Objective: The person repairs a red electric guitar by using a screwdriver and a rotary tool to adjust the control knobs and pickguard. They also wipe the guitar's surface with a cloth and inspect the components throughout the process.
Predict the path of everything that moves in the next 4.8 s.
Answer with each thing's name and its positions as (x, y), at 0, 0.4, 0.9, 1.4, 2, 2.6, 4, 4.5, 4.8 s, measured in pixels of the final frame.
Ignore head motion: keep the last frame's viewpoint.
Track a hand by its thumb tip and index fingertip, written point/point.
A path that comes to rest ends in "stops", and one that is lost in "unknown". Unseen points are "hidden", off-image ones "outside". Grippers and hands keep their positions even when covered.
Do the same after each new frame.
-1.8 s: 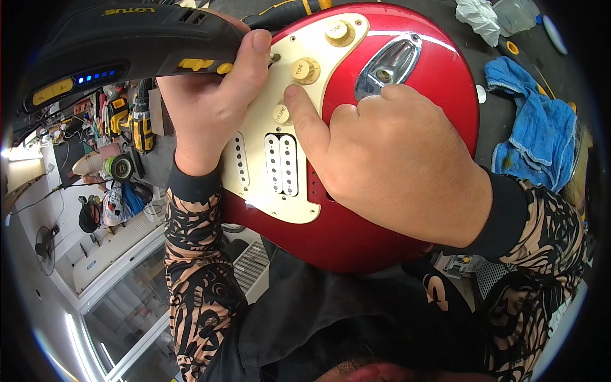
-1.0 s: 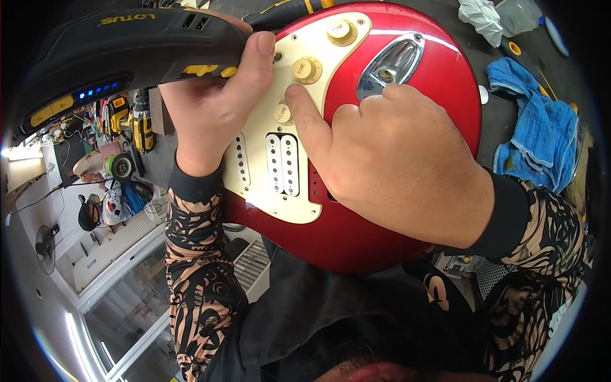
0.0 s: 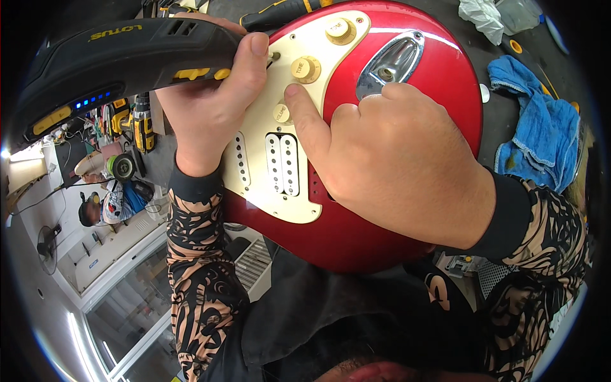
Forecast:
black and yellow Lotus rotary tool: (129, 59) (130, 57) (133, 55) (134, 53) (133, 53) (132, 51) (153, 111) (166, 119) (166, 119)
left hand: (265, 37)/(242, 37) (266, 38)/(246, 40) (266, 39)/(250, 43) (253, 37)/(241, 38) (252, 35)/(238, 38) (251, 35)/(238, 38) (236, 74)/(211, 50) (257, 84)/(222, 65) (256, 83)/(223, 64)

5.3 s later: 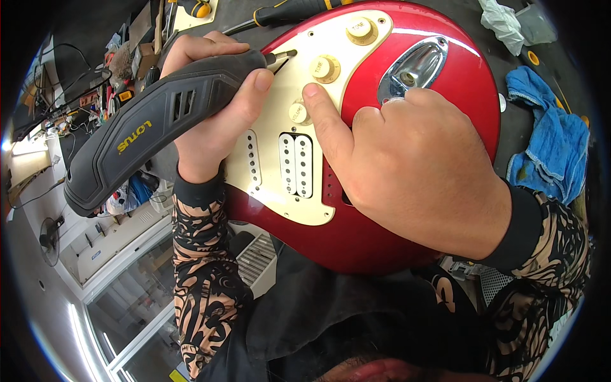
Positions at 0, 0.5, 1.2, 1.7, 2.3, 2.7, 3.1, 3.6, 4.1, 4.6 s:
black and yellow Lotus rotary tool: (170, 111) (167, 105) (163, 106) (187, 156) (195, 154) (190, 150) (73, 191) (113, 221) (123, 217) (126, 208)
crumpled white cloth: (501, 24) (501, 24) (501, 24) (501, 24) (501, 24) (501, 24) (501, 24) (501, 24) outside (374, 12)
left hand: (270, 77)/(236, 56) (266, 74)/(235, 53) (259, 78)/(229, 53) (267, 96)/(230, 70) (272, 95)/(239, 66) (271, 91)/(238, 64) (97, 174)/(86, 134) (133, 215)/(134, 197) (141, 210)/(140, 191) (144, 203)/(145, 185)
right hand: (367, 140)/(332, 101) (365, 142)/(333, 102) (361, 142)/(326, 102) (367, 141)/(321, 102) (368, 143)/(320, 104) (369, 141)/(320, 101) (374, 147)/(327, 100) (520, 60)/outside (390, 4)/outside (379, 35)/(333, 27)

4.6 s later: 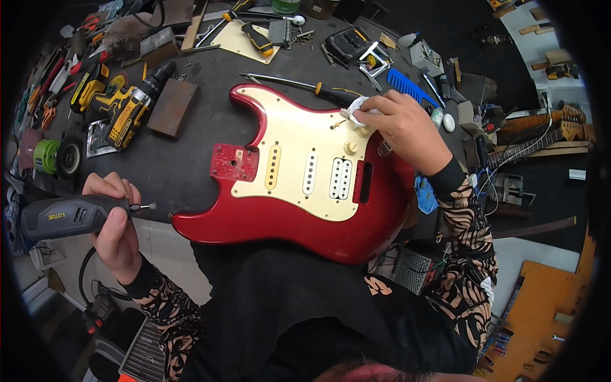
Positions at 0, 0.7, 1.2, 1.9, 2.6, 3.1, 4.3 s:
black and yellow Lotus rotary tool: (76, 216) (92, 126) (117, 106) (244, 202) (234, 250) (347, 101) outside
crumpled white cloth: (358, 111) (388, 95) (323, 122) (290, 278) (285, 280) (457, 167) (455, 134)
left hand: (118, 214)/(113, 192) (128, 125)/(126, 108) (154, 111)/(152, 92) (219, 121)/(220, 101) (117, 197)/(211, 116) (247, 41)/(281, 22) (236, 16)/outside
right hand: (380, 126)/(361, 116) (408, 95)/(397, 88) (343, 116)/(343, 107) (269, 235)/(246, 238) (265, 254)/(255, 273) (454, 165)/(455, 154) (241, 79)/(240, 76)

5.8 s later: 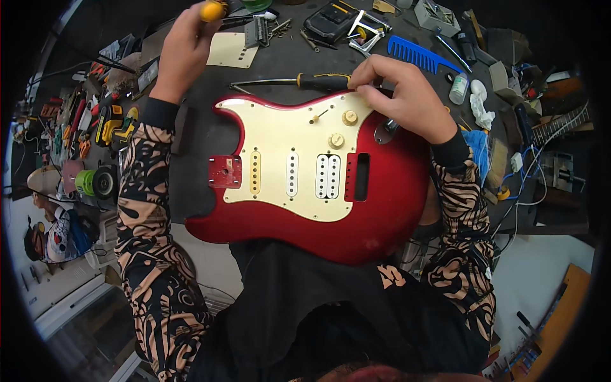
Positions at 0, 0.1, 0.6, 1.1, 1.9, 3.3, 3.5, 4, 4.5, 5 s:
short black and yellow screwdriver: (214, 11) (195, 6) (251, 38) (252, 54) (256, 52) (293, 45) (295, 44) (333, 53) (331, 58) (331, 80)
left hand: (210, 25)/(216, 8) (202, 15)/(203, 2) (233, 54)/(230, 44) (228, 50)/(227, 36) (221, 46)/(229, 40) (312, 85)/(303, 51) (313, 84)/(302, 50) (320, 92)/(312, 48) (316, 97)/(321, 62) (333, 100)/(325, 49)
right hand: (364, 89)/(359, 84) (363, 89)/(358, 83) (363, 86)/(356, 79) (375, 83)/(370, 80) (364, 84)/(361, 79) (337, 103)/(336, 97) (336, 102)/(336, 96) (335, 102)/(331, 94) (345, 84)/(334, 68) (329, 54)/(317, 38)

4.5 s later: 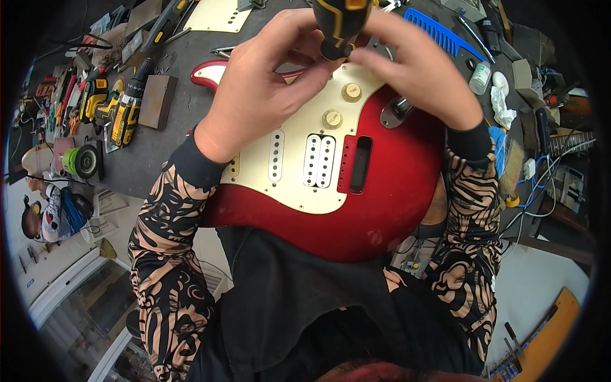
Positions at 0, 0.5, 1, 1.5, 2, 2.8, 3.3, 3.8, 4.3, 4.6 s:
short black and yellow screwdriver: (339, 21) (338, 43) (343, 27) (332, 29) (315, 23) (328, 18) (336, 24) (337, 23) (333, 26) (329, 5)
left hand: (318, 66)/(327, 25) (338, 71)/(333, 9) (328, 54)/(336, 3) (331, 55)/outside (335, 59)/(329, 5) (344, 66)/(333, 7) (334, 69)/(337, 7) (322, 65)/(335, 19) (320, 65)/(332, 7) (324, 60)/outside
right hand: (355, 54)/(342, 34) (337, 8)/outside (372, 29)/(357, 14) (335, 39)/(331, 7) (332, 22)/(339, 4) (301, 12)/outside (320, 32)/(389, 14) (323, 34)/(395, 18) (345, 54)/(400, 38) (331, 51)/(379, 33)

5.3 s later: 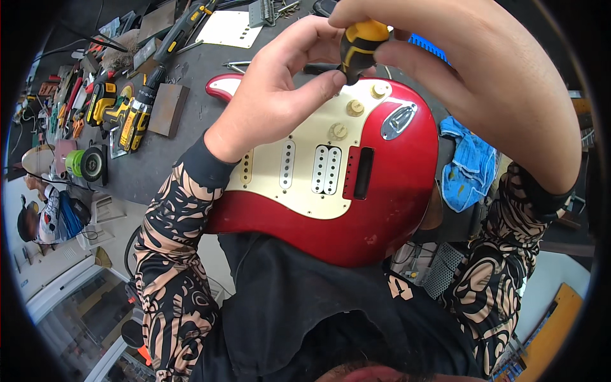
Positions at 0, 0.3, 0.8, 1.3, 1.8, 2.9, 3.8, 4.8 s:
short black and yellow screwdriver: (360, 48) (370, 32) (372, 28) (376, 33) (367, 28) (386, 62) (386, 58) (405, 28)
left hand: (347, 79)/(358, 31) (351, 82)/(348, 23) (354, 84)/(353, 24) (356, 81)/(358, 29) (357, 79)/(358, 25) (332, 118)/(334, 109) (356, 75)/(359, 24) (370, 90)/(376, 49)
right hand: (388, 87)/(423, 69) (364, 78)/(396, 59) (369, 76)/(397, 55) (381, 76)/(404, 51) (373, 66)/(394, 41) (415, 56)/(373, 23) (398, 58)/outside (360, 37)/outside

